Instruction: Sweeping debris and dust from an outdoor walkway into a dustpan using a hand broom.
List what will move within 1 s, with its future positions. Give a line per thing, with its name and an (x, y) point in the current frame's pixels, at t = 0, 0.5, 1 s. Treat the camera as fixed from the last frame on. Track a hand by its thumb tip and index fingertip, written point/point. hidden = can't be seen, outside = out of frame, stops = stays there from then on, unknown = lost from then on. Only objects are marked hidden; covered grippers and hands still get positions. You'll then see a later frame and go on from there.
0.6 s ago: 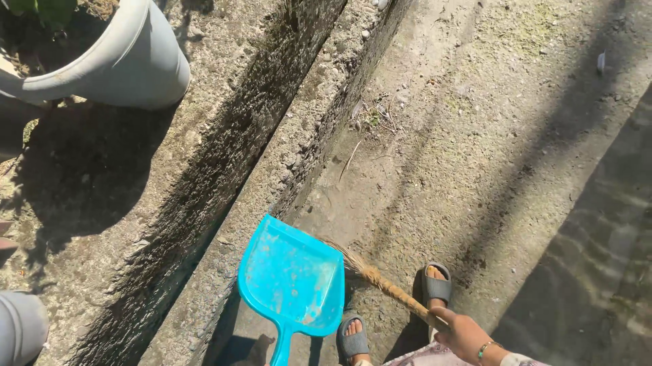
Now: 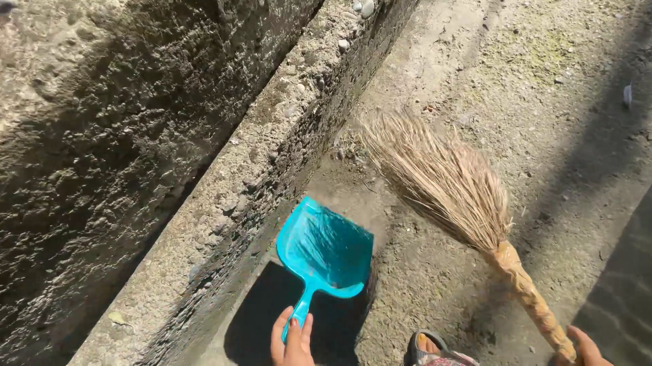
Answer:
turquoise plastic dustpan: (324, 251) (338, 205) (336, 213)
straw hand broom: (474, 219) (415, 126) (400, 190)
left hand: (292, 322)/(291, 311) (311, 250)/(310, 244) (312, 245)/(311, 239)
right hand: (565, 344)/(570, 328) (441, 168)/(442, 155) (469, 226)/(454, 202)

